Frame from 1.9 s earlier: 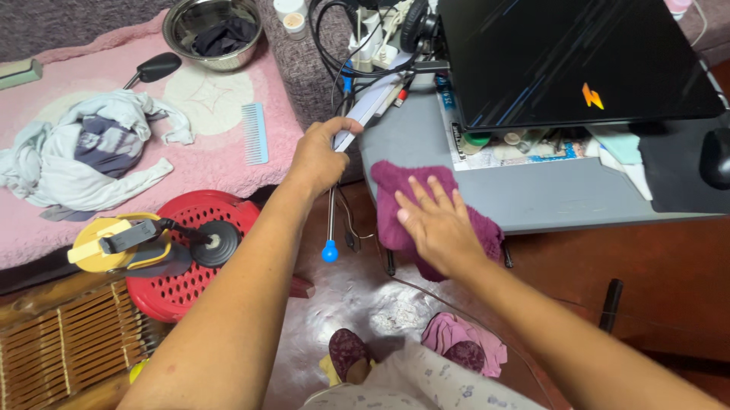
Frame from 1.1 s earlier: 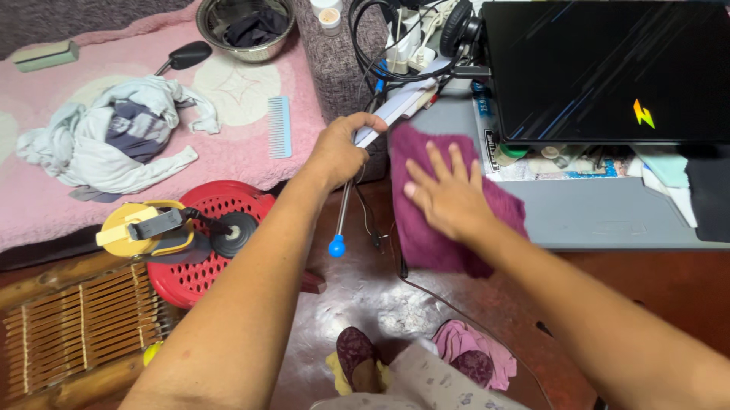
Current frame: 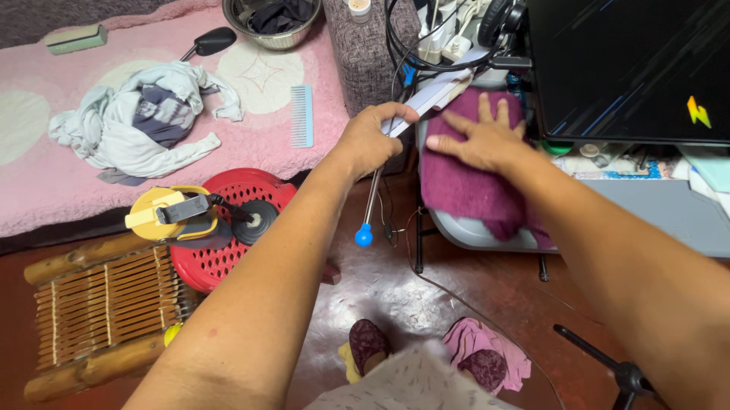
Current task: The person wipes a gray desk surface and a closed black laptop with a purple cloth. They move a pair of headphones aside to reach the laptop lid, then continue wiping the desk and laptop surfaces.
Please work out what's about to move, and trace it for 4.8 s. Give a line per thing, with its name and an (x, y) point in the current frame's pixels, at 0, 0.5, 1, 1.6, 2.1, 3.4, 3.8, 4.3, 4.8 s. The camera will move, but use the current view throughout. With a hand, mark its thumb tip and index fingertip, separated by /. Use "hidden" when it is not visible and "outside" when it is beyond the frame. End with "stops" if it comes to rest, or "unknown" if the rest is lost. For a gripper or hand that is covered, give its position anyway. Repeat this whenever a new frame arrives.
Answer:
purple cloth: (473, 171) (476, 154) (473, 195) (487, 152) (477, 195) (537, 234) (547, 237) (576, 242) (621, 244)
long flat white case: (431, 95) (431, 93) (429, 98) (434, 93) (434, 96) (465, 116) (484, 126) (494, 131) (494, 131)
metal back scratcher with blue ends: (380, 165) (371, 171) (377, 171) (375, 166) (382, 167) (438, 146) (449, 149) (452, 163) (452, 163)
left hand: (395, 151)/(413, 121) (390, 150)/(411, 120) (392, 153)/(411, 124) (396, 142)/(416, 113) (399, 148)/(418, 117) (447, 182)/(466, 153) (458, 185)/(471, 144) (486, 209)/(482, 156) (492, 226)/(486, 164)
right hand: (429, 147)/(446, 115) (430, 131)/(452, 100) (427, 173)/(444, 140) (443, 117)/(467, 94) (433, 164)/(436, 140) (541, 212)/(515, 198) (544, 226)/(520, 207) (575, 234)/(552, 215) (618, 228)/(594, 207)

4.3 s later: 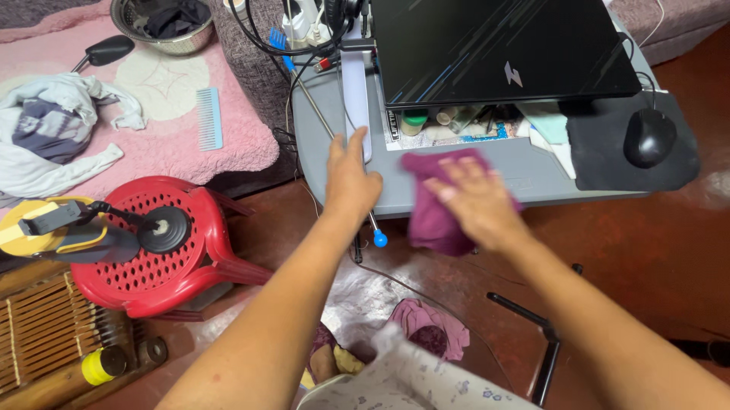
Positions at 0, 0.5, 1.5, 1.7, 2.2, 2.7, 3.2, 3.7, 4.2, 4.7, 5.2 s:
purple cloth: (454, 200) (490, 197) (479, 206) (498, 194) (434, 206) (354, 226) (357, 226) (323, 192) (339, 187) (334, 161) (330, 167)
left hand: (371, 178)/(361, 128) (373, 192)/(361, 134) (373, 187)/(351, 147) (360, 193)/(344, 158) (358, 175)/(342, 148) (276, 159)/(284, 149) (316, 132)/(332, 128) (258, 132)/(283, 126) (251, 131)/(276, 126) (253, 128)/(276, 124) (255, 129)/(281, 129)
right hand: (448, 192)/(436, 179) (482, 182)/(469, 168) (458, 193)/(441, 181) (482, 175)/(472, 166) (441, 194)/(426, 186) (326, 205)/(336, 189) (334, 207)/(353, 228) (306, 197)/(317, 182) (315, 179)/(325, 154) (299, 133)/(312, 108) (295, 152)/(310, 120)

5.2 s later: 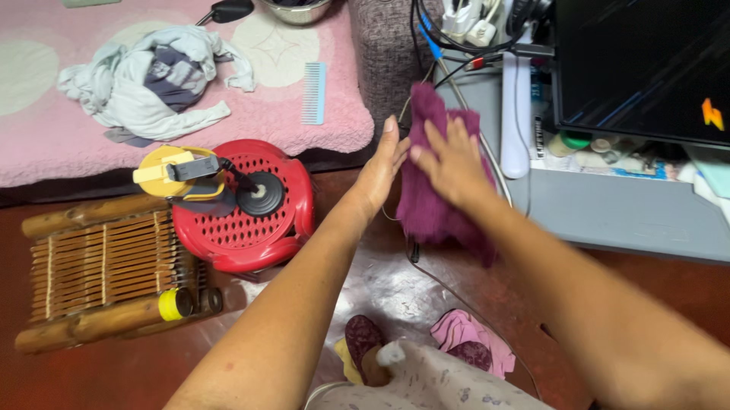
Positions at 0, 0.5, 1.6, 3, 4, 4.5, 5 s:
purple cloth: (443, 173) (450, 221) (593, 225) (619, 232) (596, 233) (613, 241) (563, 233)
left hand: (386, 124)/(395, 125) (396, 132)/(406, 131) (486, 211)/(477, 182) (437, 187)/(417, 181) (486, 206)/(458, 175) (489, 203)/(464, 171) (457, 189)/(446, 178)
right hand: (413, 152)/(429, 121) (464, 231)/(453, 194) (560, 210)/(559, 188) (589, 217)/(581, 196) (586, 232)/(569, 212) (584, 240)/(558, 221) (534, 237)/(515, 215)

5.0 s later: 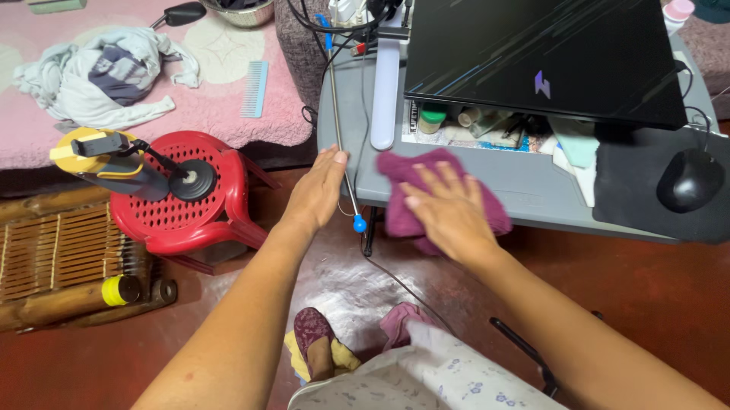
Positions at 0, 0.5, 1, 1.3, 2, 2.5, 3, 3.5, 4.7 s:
purple cloth: (439, 199) (452, 199) (470, 212) (520, 219) (536, 153) (519, 101) (492, 80) (466, 49) (513, 84)
left hand: (339, 158)/(345, 153) (351, 160)/(345, 146) (403, 162)/(390, 131) (442, 164)/(430, 127) (435, 89)/(419, 60) (431, 60)/(418, 47) (418, 29)/(405, 21) (414, 14)/(397, 15) (414, 15)/(391, 23)
right hand: (407, 202)/(402, 185) (428, 204)/(429, 179) (461, 215)/(460, 193) (489, 204)/(495, 187) (558, 134)/(556, 117) (504, 54)/(513, 48) (469, 36)/(476, 27) (438, 5)/outside (449, 60)/(441, 28)

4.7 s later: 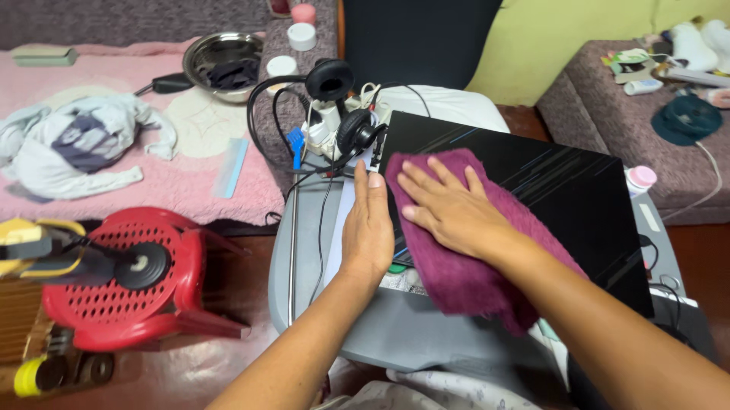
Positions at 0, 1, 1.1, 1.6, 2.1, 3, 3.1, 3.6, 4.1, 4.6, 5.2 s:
purple cloth: (473, 237) (477, 217) (473, 194) (469, 229) (459, 255) (504, 278) (494, 273) (515, 255) (541, 230) (538, 217) (515, 227)
left hand: (374, 177)/(357, 162) (348, 173)/(353, 165) (347, 172)/(353, 165) (330, 171)/(346, 166) (349, 162)/(366, 162) (342, 153)/(361, 159) (342, 154)/(363, 158) (369, 161)/(375, 152) (398, 170)/(396, 152) (396, 166)/(393, 148) (418, 167)/(408, 150)
right hand: (412, 206)/(408, 168) (411, 188)/(401, 165) (419, 160)/(413, 139) (408, 208)/(394, 185) (404, 214)/(409, 187) (473, 245)/(462, 228) (464, 240)/(455, 223) (484, 203)/(493, 183) (527, 172)/(537, 157) (517, 154)/(529, 138) (482, 185)/(479, 166)

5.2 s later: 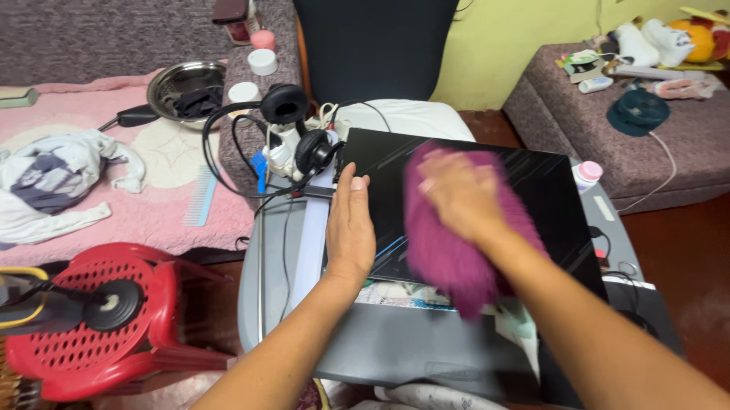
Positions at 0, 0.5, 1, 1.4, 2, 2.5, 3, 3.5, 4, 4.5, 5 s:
purple cloth: (465, 225) (491, 229) (488, 221) (544, 226) (544, 210) (565, 261) (554, 283) (543, 305) (536, 306) (535, 306) (535, 276)
left hand: (354, 179)/(350, 163) (416, 166)/(402, 148) (425, 169)/(408, 146) (423, 167)/(407, 146) (425, 172)/(409, 152) (424, 170)/(411, 150) (421, 170)/(411, 149) (420, 170)/(410, 151) (416, 173)/(409, 152) stops
right hand: (429, 188)/(428, 170) (451, 194)/(444, 172) (451, 179)/(450, 159) (521, 178)/(530, 159) (524, 154)/(531, 138) (532, 209)/(543, 185) (525, 246)/(530, 217) (536, 277)/(539, 252) (546, 267)/(557, 248) (544, 260)/(556, 241) (525, 226)/(530, 209)

